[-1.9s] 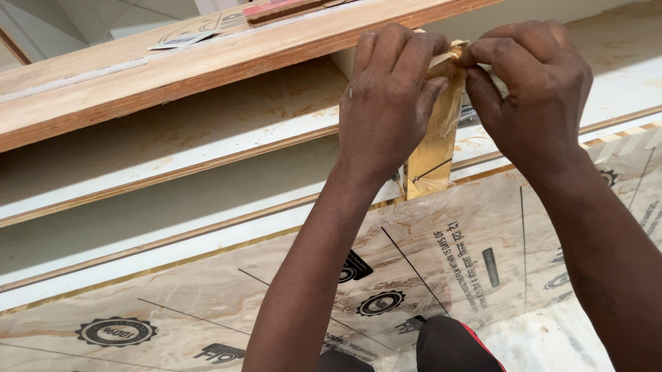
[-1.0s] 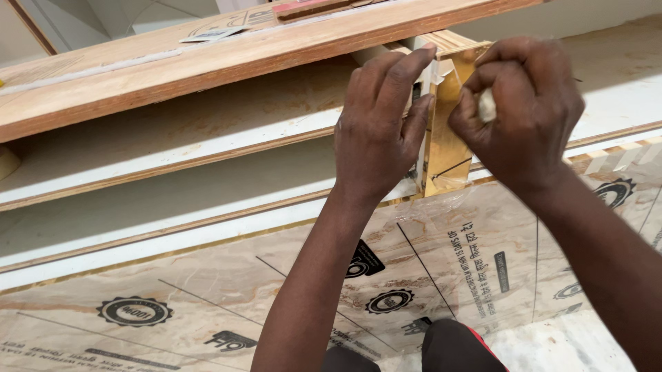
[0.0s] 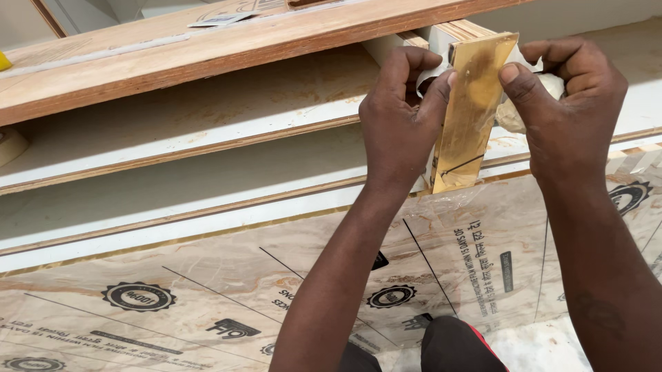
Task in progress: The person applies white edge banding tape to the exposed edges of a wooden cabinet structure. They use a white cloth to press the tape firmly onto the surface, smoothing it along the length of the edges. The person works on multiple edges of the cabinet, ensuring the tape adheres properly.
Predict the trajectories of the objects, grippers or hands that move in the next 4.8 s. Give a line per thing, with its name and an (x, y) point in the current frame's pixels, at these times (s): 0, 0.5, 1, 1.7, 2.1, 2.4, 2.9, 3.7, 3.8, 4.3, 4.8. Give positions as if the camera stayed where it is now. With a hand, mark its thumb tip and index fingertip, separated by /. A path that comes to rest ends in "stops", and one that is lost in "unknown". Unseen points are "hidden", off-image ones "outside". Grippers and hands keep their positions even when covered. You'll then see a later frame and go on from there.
crumpled ball of masking tape: (528, 103) (525, 102) (528, 83) (596, 101) (602, 156) (599, 151) (604, 210) (524, 206) (532, 194) hidden hidden
long strip of masking tape: (521, 60) (519, 54) (522, 41) (560, 75) (568, 110) (539, 163) hidden hidden hidden hidden hidden
left hand: (455, 72)/(436, 66) (429, 48)/(429, 43) (402, 69)/(417, 47) (554, 129)/(553, 58) (535, 121)/(534, 109) (551, 163)/(562, 141) (591, 211)/(585, 161) (560, 207)/(561, 173) (570, 194)/(566, 168) (573, 143)/(559, 138) (564, 131)/(549, 136)
right hand: (500, 68)/(523, 57) (529, 56)/(533, 59) (537, 33)/(539, 36) (588, 64)/(590, 58) (616, 134)/(593, 96) (622, 148)/(608, 112) (627, 231)/(619, 155) (644, 154)/(644, 124) (617, 180)/(616, 144) (587, 159)/(583, 150) (565, 154)/(562, 155)

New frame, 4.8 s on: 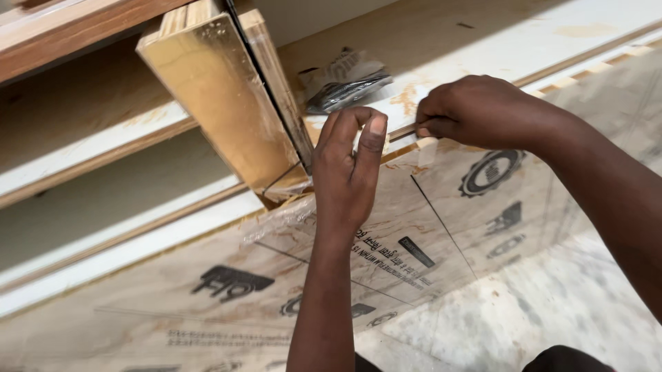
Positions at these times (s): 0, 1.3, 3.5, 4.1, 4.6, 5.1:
crumpled ball of masking tape: hidden (387, 121) hidden hidden (382, 105) (406, 133)
left hand: (379, 119)/(378, 123) (417, 105)/(385, 99) unknown

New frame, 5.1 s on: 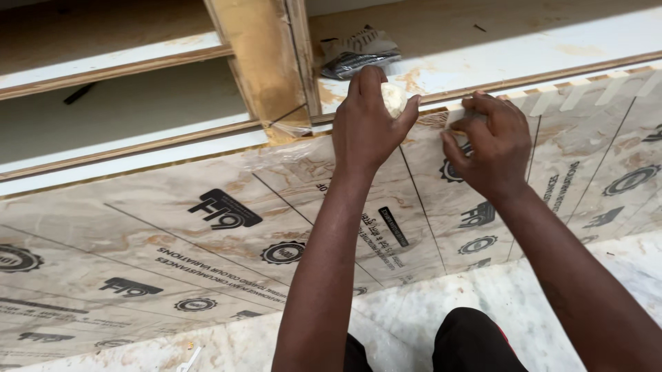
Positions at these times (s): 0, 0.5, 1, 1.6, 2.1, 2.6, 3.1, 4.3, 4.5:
crumpled ball of masking tape: (392, 100) (397, 106) (399, 109) (400, 113) (398, 119) (398, 121) (399, 118) (407, 111) (403, 114)
short strip of masking tape: (455, 114) (455, 114) (455, 114) (455, 114) (455, 114) (454, 114) (447, 99) (427, 107) hidden
left hand: (415, 98)/(380, 82) (422, 103)/(386, 87) (424, 105)/(389, 89) (426, 108)/(391, 91) (425, 115)/(392, 95) (424, 116)/(393, 97) (424, 115)/(392, 94) (437, 131)/(404, 89) (438, 129)/(400, 92)
right hand: (448, 133)/(457, 128) (460, 116)/(464, 119) (451, 128)/(457, 130) (448, 129)/(454, 129) (468, 116)/(483, 105) (452, 125)/(468, 120) (460, 89)/(463, 75) (429, 112)/(427, 94) (462, 107)/(462, 91)

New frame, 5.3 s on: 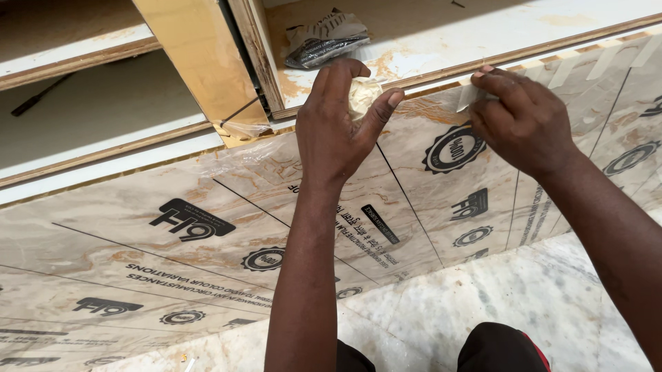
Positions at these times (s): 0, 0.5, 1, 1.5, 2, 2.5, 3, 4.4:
crumpled ball of masking tape: (363, 98) (366, 101) (365, 101) (366, 103) (364, 101) (366, 101) (365, 101) (418, 65)
short strip of masking tape: (468, 94) (468, 94) (468, 94) (468, 94) (470, 90) (469, 91) (468, 92) (462, 57)
left hand: (402, 95)/(368, 79) (403, 95)/(370, 80) (400, 96)/(369, 83) (400, 96)/(368, 84) (399, 96)/(368, 85) (402, 99)/(368, 84) (399, 93)/(367, 83) (442, 88)/(406, 40)
right hand: (472, 103)/(484, 101) (468, 110)/(488, 105) (475, 96)/(484, 92) (466, 111)/(474, 106) (480, 105)/(493, 85) (471, 106)/(481, 104) (474, 112)/(479, 83) (469, 35)/(485, 30)

